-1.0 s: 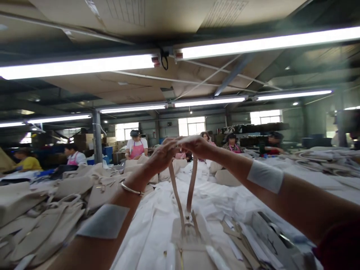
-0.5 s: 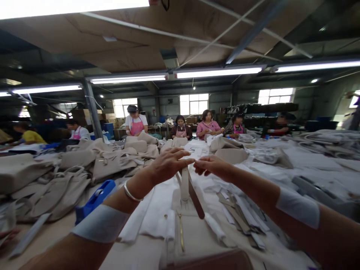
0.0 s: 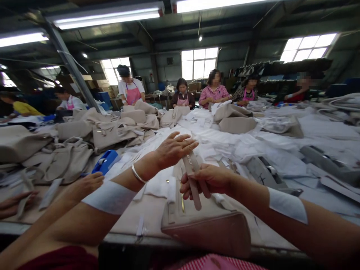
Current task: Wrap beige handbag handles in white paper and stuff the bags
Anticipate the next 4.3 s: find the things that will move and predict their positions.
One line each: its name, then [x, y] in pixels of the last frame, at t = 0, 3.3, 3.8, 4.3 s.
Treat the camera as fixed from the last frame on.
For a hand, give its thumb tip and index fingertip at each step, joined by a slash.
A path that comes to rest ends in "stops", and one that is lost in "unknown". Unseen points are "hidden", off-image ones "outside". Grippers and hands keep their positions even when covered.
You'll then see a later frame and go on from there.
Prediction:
beige handbag with long handles: [201, 208] [209, 174] [202, 204] [197, 206]
right hand: [190, 172]/[183, 179] [206, 185]/[204, 189] [205, 186]/[201, 192] [203, 188]/[199, 195]

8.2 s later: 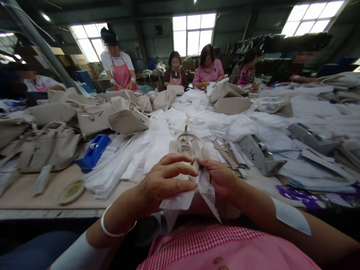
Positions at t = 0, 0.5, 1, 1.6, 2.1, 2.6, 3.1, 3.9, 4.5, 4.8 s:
beige handbag with long handles: [194, 184] [205, 172] [197, 168] [201, 185] [206, 183] stops
white paper handle sleeve: [186, 197] [206, 192] [191, 189] [173, 186] [177, 202] [180, 206] [181, 206] [182, 204] [180, 202] [184, 199]
left hand: [188, 193]/[197, 188] [203, 187]/[207, 193] unknown
right hand: [196, 161]/[192, 161] [201, 151]/[199, 156] [205, 148]/[198, 156] [217, 136]/[215, 145] [217, 139]/[214, 147] [215, 144]/[213, 153] [215, 147]/[212, 153] [208, 145]/[204, 153] [203, 143]/[207, 152] [202, 144]/[205, 154]

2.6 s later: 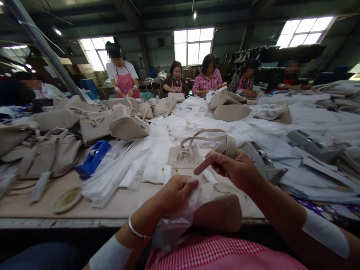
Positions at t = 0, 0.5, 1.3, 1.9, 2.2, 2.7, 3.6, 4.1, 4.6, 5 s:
white paper handle sleeve: [177, 218] [178, 217] [180, 216] [178, 213] [182, 211] [181, 205] [181, 208] [183, 205] [181, 207] [177, 213]
left hand: [200, 182]/[194, 197] [199, 187]/[191, 200] [198, 189]/[193, 198] [194, 177]/[197, 188] [196, 178]/[200, 186] [191, 169]/[191, 179] [194, 174]/[193, 177] [195, 179]/[188, 183] [197, 180]/[190, 184] [192, 180]/[187, 184]
right hand: [212, 154]/[210, 162] [212, 157]/[209, 162] [206, 154]/[202, 162] [201, 151]/[205, 161] [200, 153]/[204, 162] [200, 158]/[201, 172] [197, 170]/[199, 177] [213, 142]/[202, 156] [200, 150]/[196, 166] [201, 150]/[194, 164]

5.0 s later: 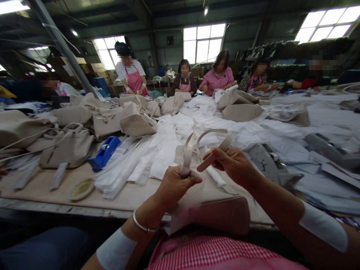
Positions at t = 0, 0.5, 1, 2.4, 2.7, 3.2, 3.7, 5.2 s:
beige handbag with long handles: [210, 195] [209, 197] [212, 196] [212, 195] [210, 200] [193, 206] [187, 209] [204, 189]
white paper handle sleeve: [186, 210] [184, 211] [184, 212] [183, 208] [172, 205] [141, 224] [126, 231] [166, 184]
left hand: [201, 178]/[196, 182] [200, 182]/[193, 185] [202, 185]/[197, 192] [195, 170]/[195, 172] [187, 167]/[188, 170] [156, 186]/[158, 188] [137, 196]/[140, 200] [185, 152]/[181, 154]
right hand: [212, 149]/[204, 163] [206, 153]/[199, 168] [206, 151]/[191, 165] [195, 155]/[189, 159] [184, 167]/[176, 159] [153, 180]/[147, 182] [144, 181]/[139, 191] [190, 148]/[181, 140]

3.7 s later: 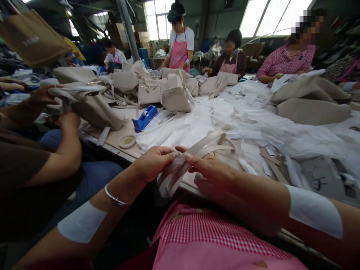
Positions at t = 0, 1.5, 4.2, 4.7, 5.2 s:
beige handbag with long handles: [231, 184] [239, 176] [233, 177] [236, 174] [239, 171]
white paper handle sleeve: [170, 178] [200, 157] [201, 152] [209, 148] [217, 144]
left hand: [182, 156]/[180, 160] [229, 134]/[224, 134] [232, 132]/[231, 131] unknown
right hand: [191, 145]/[183, 153] [232, 133]/[225, 121] [230, 140]/[230, 142] unknown

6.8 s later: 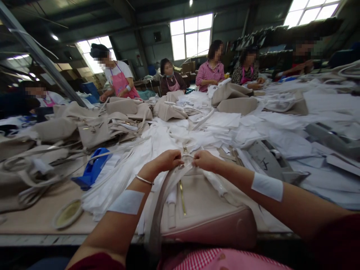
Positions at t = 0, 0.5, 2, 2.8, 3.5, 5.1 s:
beige handbag with long handles: [201, 204] [203, 204] [205, 203] [198, 222] [204, 227] [216, 234]
white paper handle sleeve: [163, 195] [164, 194] [160, 206] [148, 214] [155, 225] [174, 198]
left hand: [183, 163]/[179, 163] [185, 165]/[182, 164] [164, 167]/[164, 173] [166, 180]/[167, 182] [181, 185]/[183, 191] [170, 123]/[178, 130]
right hand: [194, 164]/[195, 166] [201, 164]/[200, 166] [182, 171]/[174, 171] [179, 159]/[175, 172] [173, 153]/[168, 158] unknown

